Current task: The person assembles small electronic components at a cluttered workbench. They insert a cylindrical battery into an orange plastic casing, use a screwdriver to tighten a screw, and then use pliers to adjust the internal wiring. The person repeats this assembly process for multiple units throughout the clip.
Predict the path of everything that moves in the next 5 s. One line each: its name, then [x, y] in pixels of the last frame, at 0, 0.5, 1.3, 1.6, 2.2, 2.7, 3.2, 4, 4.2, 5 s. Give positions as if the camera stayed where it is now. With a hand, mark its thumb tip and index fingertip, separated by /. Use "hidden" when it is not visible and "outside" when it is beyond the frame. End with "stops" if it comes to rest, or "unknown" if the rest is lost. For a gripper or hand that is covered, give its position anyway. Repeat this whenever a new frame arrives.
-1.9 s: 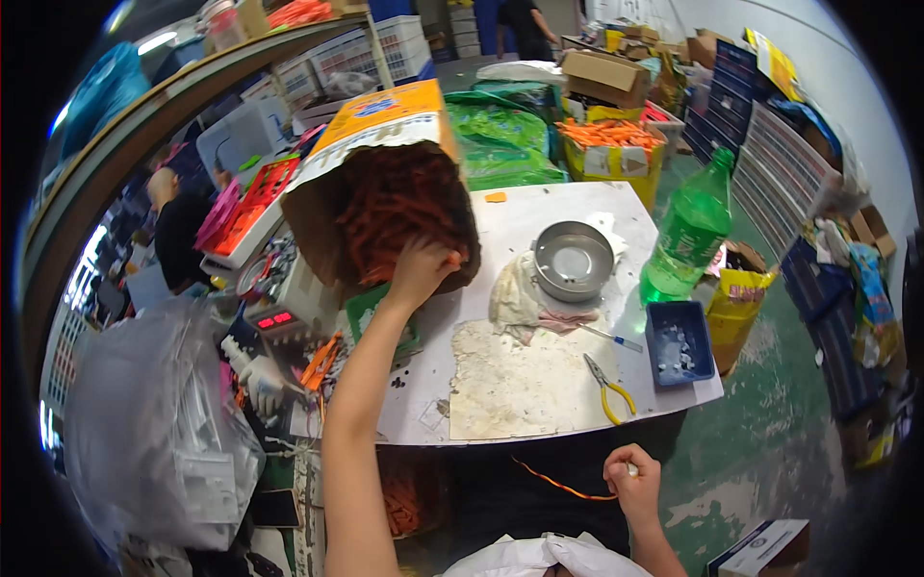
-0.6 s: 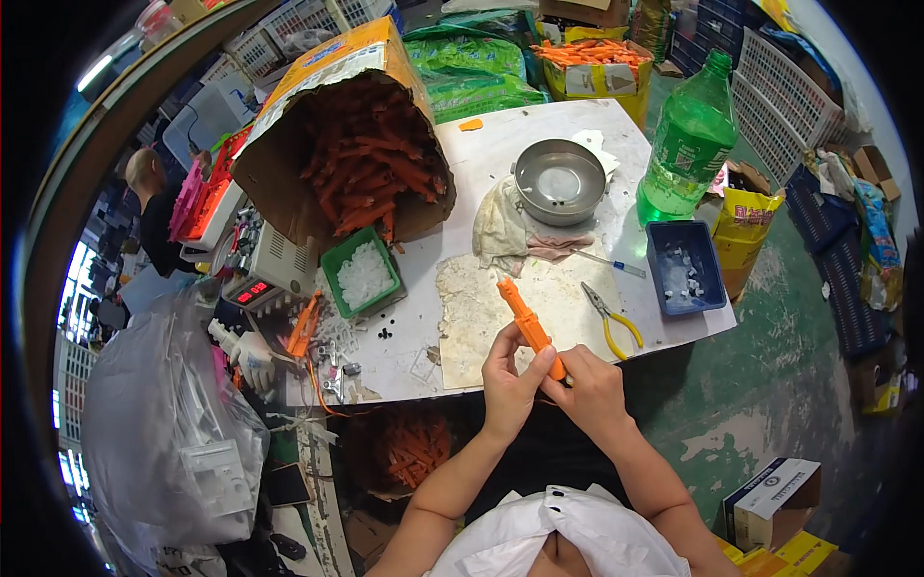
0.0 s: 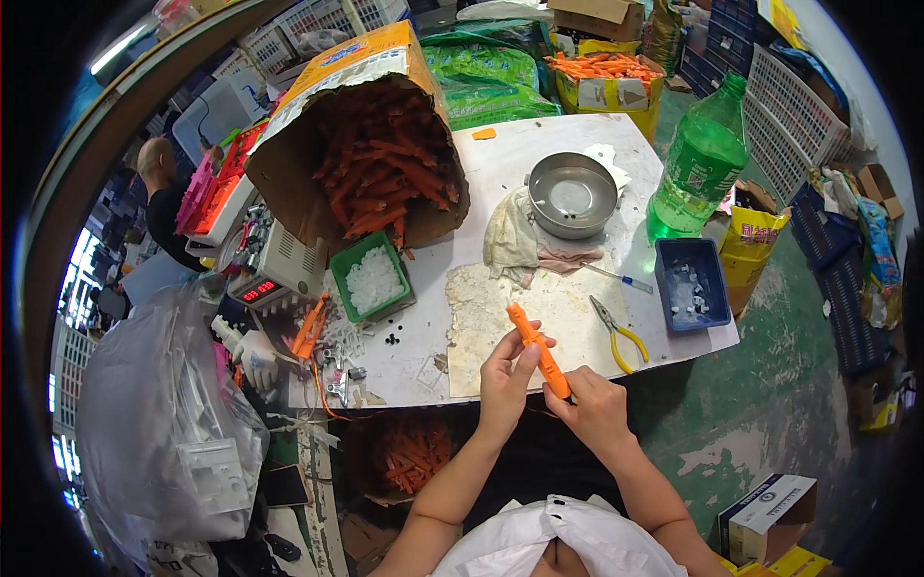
orange plastic casing unit: [539, 351] [535, 363] [537, 396] [528, 366] [540, 355] [587, 287] [569, 296] [476, 381] [489, 383] [491, 387]
yellow battery probe with twisted wires: hidden hidden [589, 412] [576, 408] [589, 399] [598, 392] [595, 398] [725, 532] outside outside
left hand: [537, 345]/[538, 326] [535, 357]/[540, 340] [540, 389]/[550, 364] [530, 360]/[537, 339] [543, 352]/[547, 330] [527, 364]/[525, 349] [532, 366]/[529, 351] [482, 382]/[475, 355] [497, 386]/[490, 358] unknown
right hand: [546, 390]/[566, 387] [546, 406]/[562, 389] [554, 426]/[567, 409] [538, 415]/[569, 397] [549, 398]/[568, 393] [586, 330]/[598, 334] [564, 344]/[573, 352] outside/[825, 545] unknown

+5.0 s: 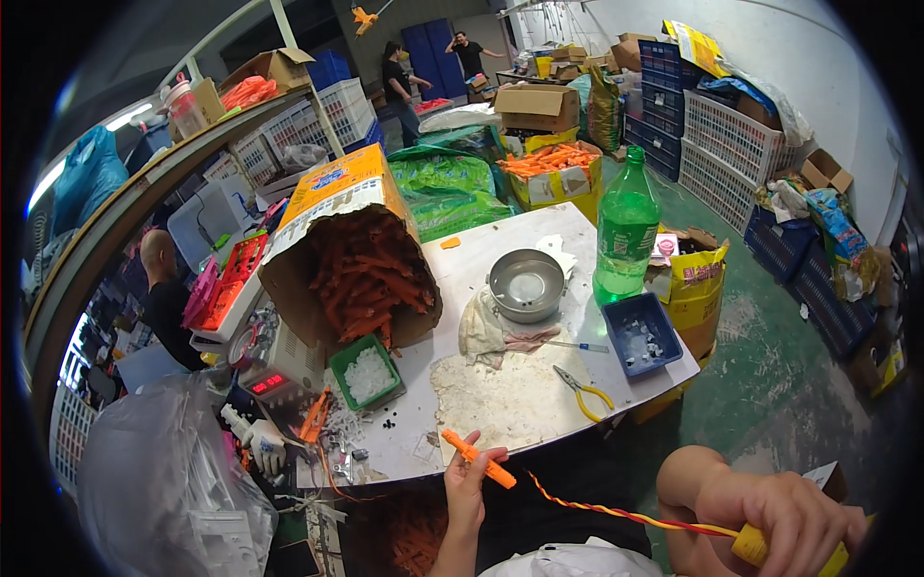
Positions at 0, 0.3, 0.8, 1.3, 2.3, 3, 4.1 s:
orange plastic casing unit: [481, 457] [482, 459] [482, 459] [469, 422] hidden [491, 408] [491, 408]
yellow battery probe with twisted wires: [751, 545] [749, 535] [734, 530] [602, 457] [654, 397] [673, 410] [650, 433]

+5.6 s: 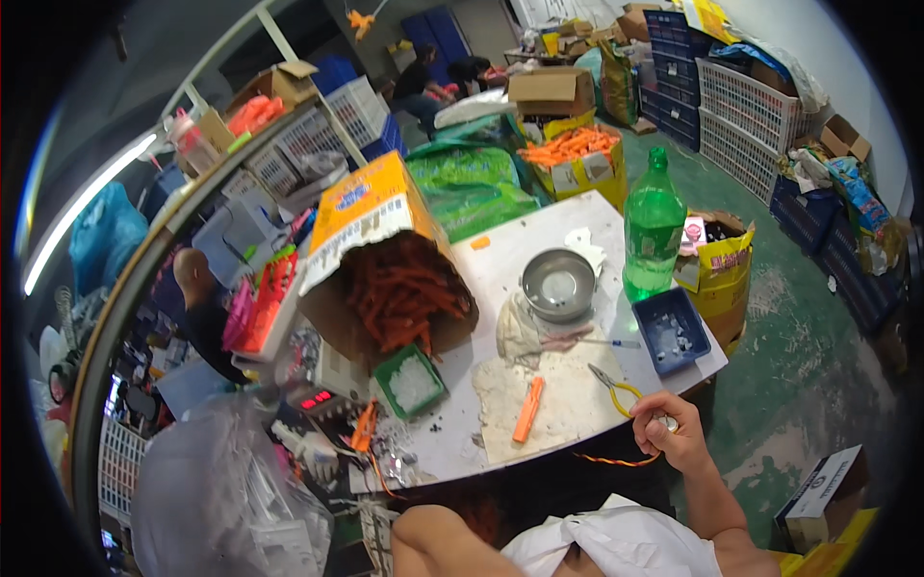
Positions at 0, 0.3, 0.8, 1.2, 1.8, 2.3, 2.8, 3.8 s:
orange plastic casing unit: [528, 410] [528, 410] [528, 410] [524, 412] [464, 407] [484, 408] [491, 399] [484, 405]
yellow battery probe with twisted wires: [658, 444] [576, 478] [660, 476] stops
left hand: outside [637, 501]/[655, 478] outside [526, 429]/[507, 414] [472, 423]/[456, 417] [489, 422]/[473, 415] [494, 418]/[478, 405] [521, 465]/[530, 458]
right hand: [650, 427]/[636, 413] [659, 437]/[647, 438] [678, 452]/[680, 444] [686, 439]/[687, 432] [656, 435]/[654, 431] [540, 379]/[540, 370] [538, 380]/[541, 376] [529, 463]/[518, 455]

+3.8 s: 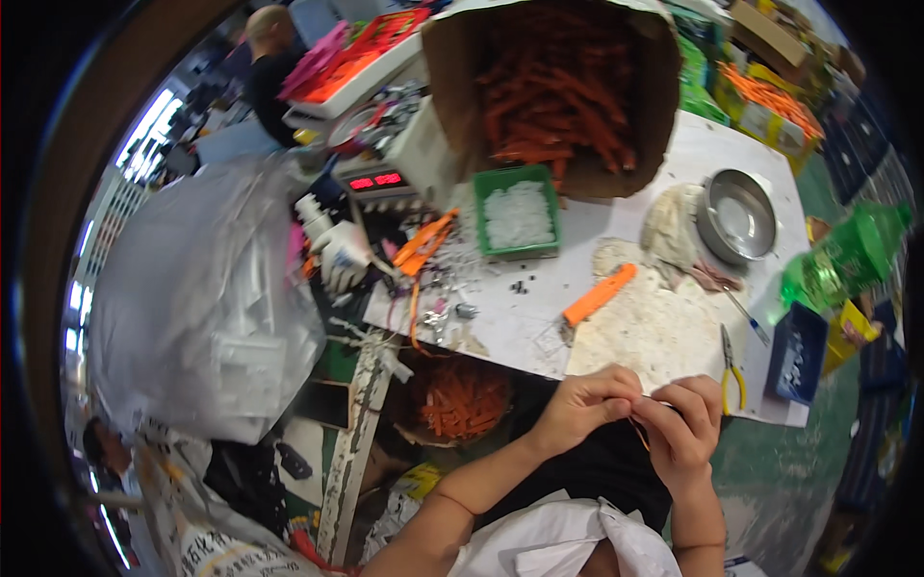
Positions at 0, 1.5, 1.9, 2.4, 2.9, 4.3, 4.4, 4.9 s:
small silver motor: hidden [629, 341] [635, 353] hidden hidden [569, 401] [563, 392] [637, 379]
left hand: [629, 413]/[637, 406] [630, 352]/[634, 330] [631, 361]/[640, 342] [633, 361]/[643, 342] [635, 360]/[644, 345] [571, 416]/[565, 389] [562, 404]/[556, 379] [419, 283]/[392, 260]
right hand: [637, 413]/[641, 401] [671, 360]/[671, 357] [664, 357]/[666, 355] [648, 362]/[654, 361] [651, 367]/[652, 365] [585, 407]/[593, 395] [574, 397]/[579, 382] [640, 385]/[643, 370]

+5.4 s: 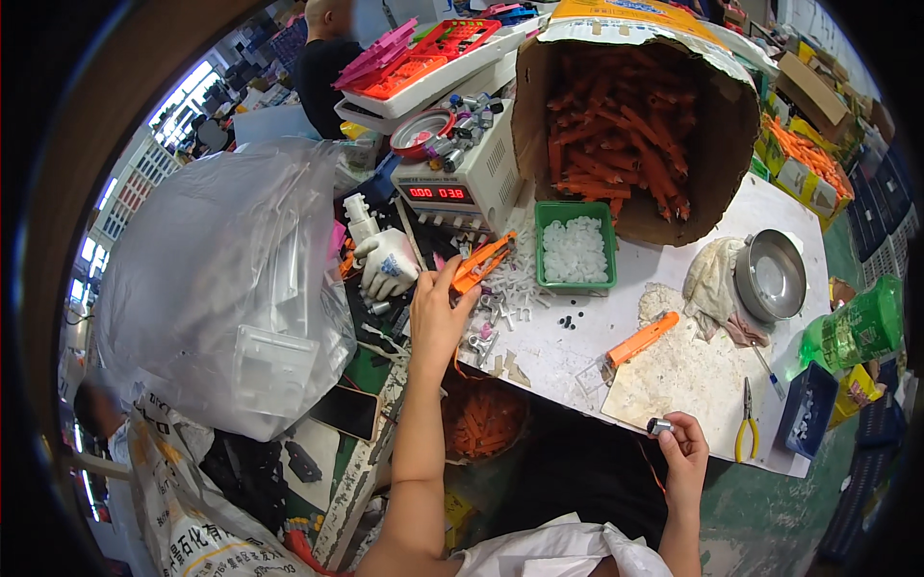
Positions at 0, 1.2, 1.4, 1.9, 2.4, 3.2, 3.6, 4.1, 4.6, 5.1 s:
small silver motor: [658, 426] [658, 443] [661, 446] [702, 463] [690, 443] [663, 403] [661, 405] [661, 405] [657, 403] hidden
orange casing half with mechanism: [485, 267] [489, 279] [525, 300] [683, 399] [691, 412] [692, 409] [690, 407] [688, 410] stops
orange casing cover half: [482, 254] [484, 263] [522, 275] [699, 377] [699, 377] [699, 377] [699, 374] [685, 375] [692, 403] [687, 406]
left hand: [475, 291]/[456, 259] [440, 272]/[441, 262] [469, 287]/[470, 272] [654, 380]/[651, 364] [656, 409]/[661, 390] [649, 411]/[660, 391] [649, 415]/[661, 391] [649, 415]/[658, 397] [638, 406]/[646, 376] [654, 417]/[663, 396]
right hand: [662, 433]/[666, 417] [659, 450]/[662, 435] [662, 453]/[667, 438] [701, 469]/[708, 452] [690, 451]/[698, 435] [693, 442]/[709, 422] [707, 404]/[717, 388] [693, 395]/[695, 376] [700, 428]/[706, 405] [693, 426]/[698, 407]

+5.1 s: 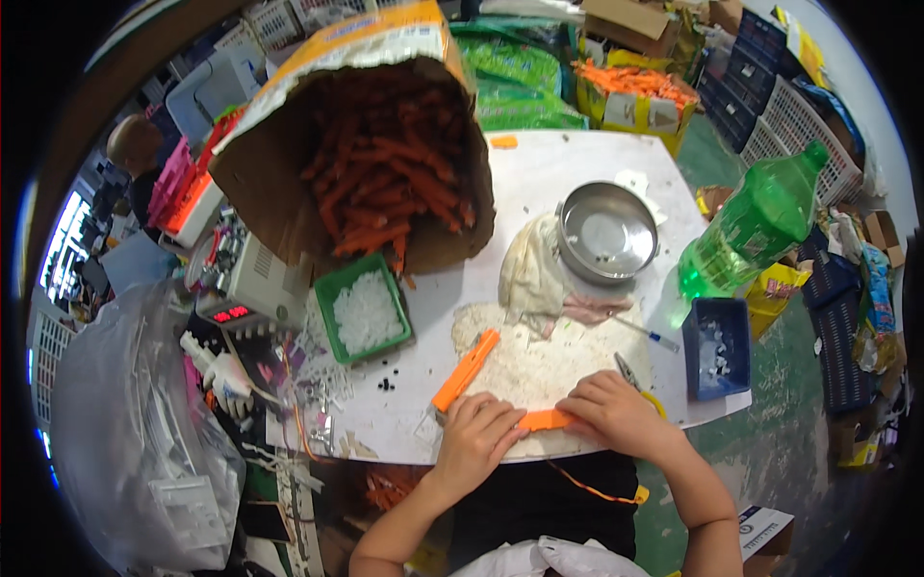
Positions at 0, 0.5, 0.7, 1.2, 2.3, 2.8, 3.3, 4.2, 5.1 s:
yellow battery probe with twisted wires: [640, 495] [640, 495] [640, 495] [640, 495] [640, 495] [640, 495] [640, 495] [650, 473] [579, 511]
orange casing half with mechanism: [546, 424] [551, 422] [550, 425] [543, 420] [575, 475] [570, 494] [507, 457] [517, 446] [501, 383]
orange casing cover half: [546, 418] [552, 416] [551, 418] [541, 417] [577, 478] [569, 499] [510, 460] [520, 450] [504, 383]
left hand: [522, 436]/[520, 414] [523, 432]/[522, 415] [523, 435]/[522, 418] [521, 429]/[519, 410] [543, 487]/[540, 468] [558, 517]/[565, 488] [501, 480]/[529, 476] [514, 464]/[537, 459] [490, 398]/[521, 393]
right hand: [571, 429]/[567, 409] [578, 424]/[594, 397] [582, 423]/[599, 401] [557, 421]/[575, 389] [627, 468]/[603, 455] [599, 470]/[570, 463] [652, 469]/[652, 465] [657, 438]/[647, 433] [570, 461]/[554, 466]

